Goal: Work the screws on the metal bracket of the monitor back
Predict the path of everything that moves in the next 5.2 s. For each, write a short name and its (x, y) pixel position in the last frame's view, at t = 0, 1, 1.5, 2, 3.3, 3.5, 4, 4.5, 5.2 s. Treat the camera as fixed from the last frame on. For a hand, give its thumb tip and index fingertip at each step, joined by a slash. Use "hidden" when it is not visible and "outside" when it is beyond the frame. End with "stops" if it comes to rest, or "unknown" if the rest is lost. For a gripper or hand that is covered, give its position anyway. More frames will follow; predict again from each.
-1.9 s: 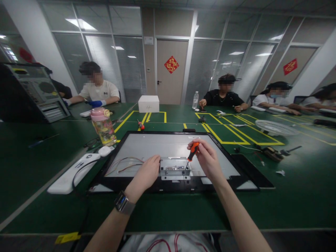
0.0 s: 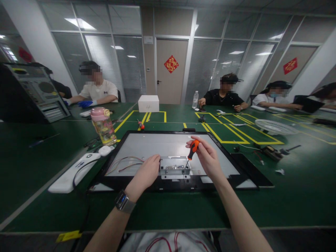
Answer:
orange and black screwdriver: (192, 152) (192, 152) (192, 152) (192, 153) (183, 154) (182, 154) (181, 154) (175, 154) (174, 156)
right hand: (199, 143)/(191, 138) (196, 145)/(191, 138) (197, 145)/(192, 136) (193, 146)/(191, 140) (187, 149)/(189, 137) (185, 149)/(187, 139) (184, 151)/(185, 140) (180, 151)/(177, 141) (180, 145)/(175, 143)

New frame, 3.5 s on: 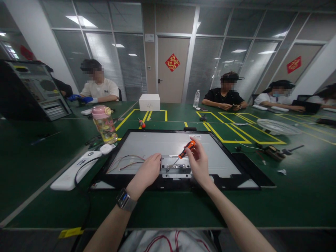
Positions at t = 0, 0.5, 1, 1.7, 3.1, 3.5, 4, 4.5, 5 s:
orange and black screwdriver: (184, 153) (182, 154) (177, 153) (176, 155) (175, 152) stops
right hand: (187, 148)/(189, 138) (185, 150)/(186, 139) (182, 150)/(178, 140) (181, 144)/(177, 142) (179, 143)/(173, 140) (179, 144)/(173, 139) (179, 143)/(174, 138) (179, 144)/(173, 138) (179, 143)/(174, 141)

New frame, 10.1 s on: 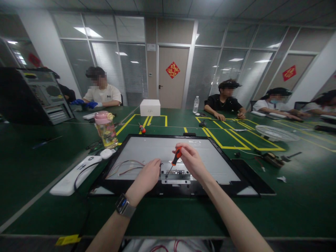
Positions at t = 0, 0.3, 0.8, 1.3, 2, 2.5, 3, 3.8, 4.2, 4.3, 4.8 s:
right hand: (181, 148)/(177, 147) (181, 149)/(176, 148) (181, 148)/(178, 151) (178, 151)/(174, 151) (177, 153)/(173, 152) (178, 151)/(173, 146) (177, 152)/(173, 146) (180, 149)/(174, 145) (180, 150)/(174, 146) (179, 150)/(174, 148) (177, 153)/(174, 150)

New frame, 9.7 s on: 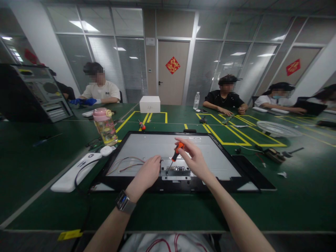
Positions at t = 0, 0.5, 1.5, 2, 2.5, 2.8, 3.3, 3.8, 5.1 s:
orange and black screwdriver: (176, 154) (177, 153) (189, 151) (188, 153) (188, 155) (189, 153) (189, 155) stops
right hand: (178, 150)/(175, 140) (179, 150)/(178, 136) (186, 145)/(186, 138) (189, 145)/(186, 141) (191, 143)/(189, 145) (193, 141)/(187, 142) (192, 143)/(188, 145) (191, 142)/(188, 142) (188, 147)/(187, 143)

